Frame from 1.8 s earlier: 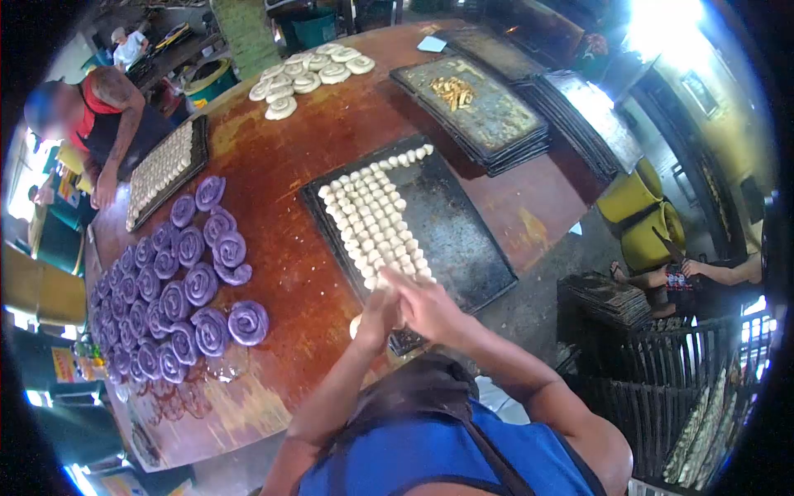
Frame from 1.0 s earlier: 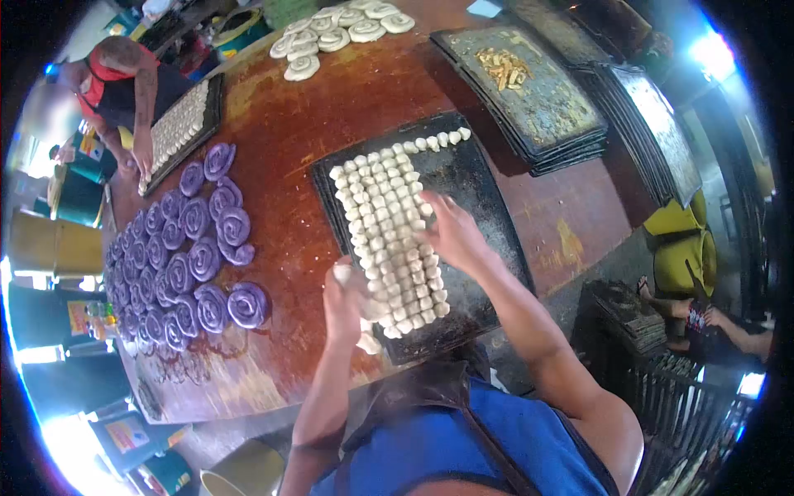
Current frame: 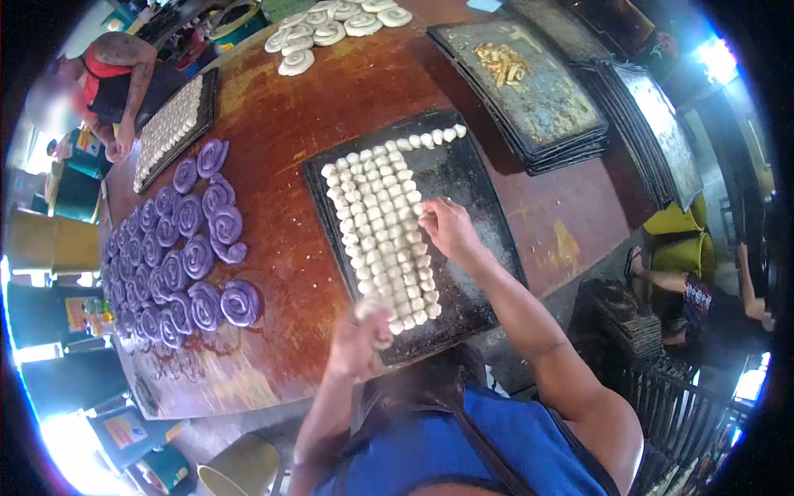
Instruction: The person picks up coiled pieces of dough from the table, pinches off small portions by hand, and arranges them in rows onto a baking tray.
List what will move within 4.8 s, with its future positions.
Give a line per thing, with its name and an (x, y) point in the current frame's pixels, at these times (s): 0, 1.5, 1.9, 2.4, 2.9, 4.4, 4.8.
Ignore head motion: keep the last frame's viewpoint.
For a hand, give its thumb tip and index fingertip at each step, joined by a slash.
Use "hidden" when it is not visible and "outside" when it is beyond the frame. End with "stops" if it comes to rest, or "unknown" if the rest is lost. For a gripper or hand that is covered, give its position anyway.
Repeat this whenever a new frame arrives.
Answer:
white dough rope: (368, 310) (367, 332) (338, 380) (385, 367) (369, 336) (377, 359) (384, 367)
left hand: (378, 303)/(383, 307) (362, 324)/(373, 328) (369, 392)/(368, 361) (395, 372)/(403, 367) (362, 304)/(359, 288) (380, 370)/(401, 356) (371, 351)/(383, 347)
right hand: (423, 220)/(425, 209) (430, 232)/(432, 224) (356, 422)/(359, 408) (394, 350)/(406, 349) (429, 267)/(435, 251) (379, 371)/(374, 355) (409, 366)/(420, 367)

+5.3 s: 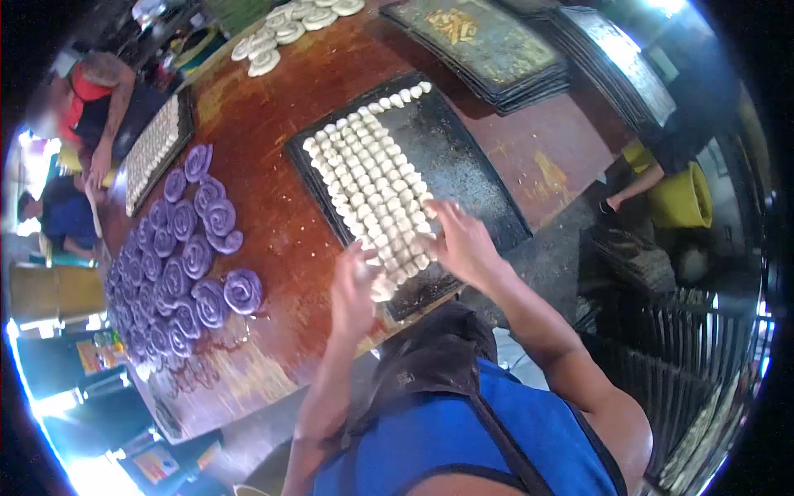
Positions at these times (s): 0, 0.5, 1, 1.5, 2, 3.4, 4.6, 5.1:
white dough rope: (377, 283) (395, 313) (394, 281) (400, 301) (391, 278) (387, 278) (351, 236) (407, 247)
left hand: (370, 264)/(362, 246) (408, 313)/(415, 312) (391, 275)/(398, 276) (405, 297)/(418, 298) (351, 264)/(363, 270) (361, 267)/(375, 266) (339, 221)/(347, 216) (406, 222)/(428, 226)
right hand: (418, 238)/(427, 214) (390, 302)/(403, 290) (435, 222)/(437, 211) (405, 316)/(396, 293) (454, 247)/(460, 246) (440, 244)/(440, 234) (381, 115)/(372, 110) (412, 233)/(398, 214)

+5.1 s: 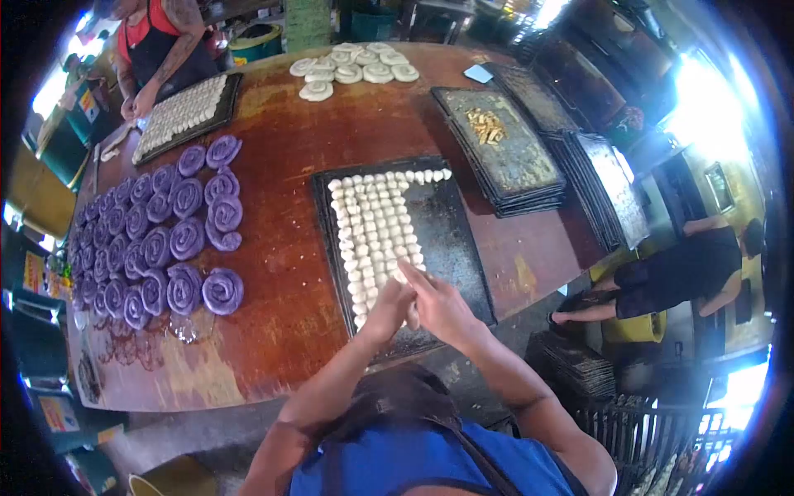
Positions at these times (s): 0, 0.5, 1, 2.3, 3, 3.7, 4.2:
white dough rope: (407, 301) (376, 271) (418, 286) (405, 286) (374, 270) (415, 288) (372, 280)
small white dough piece: (401, 274) (419, 198) hidden hidden hidden hidden hidden
left hand: (414, 281)/(427, 290) (372, 255)/(384, 262) (415, 296)/(418, 268) (403, 295)/(410, 287) (380, 262)/(383, 268) (414, 298)/(428, 297) (373, 278)/(381, 283)
right hand: (416, 292)/(409, 273) (412, 200)/(416, 196) (420, 304)/(414, 289) (407, 299)/(404, 289) (412, 208)/(414, 199) (425, 281)/(423, 272) (416, 216)/(418, 211)

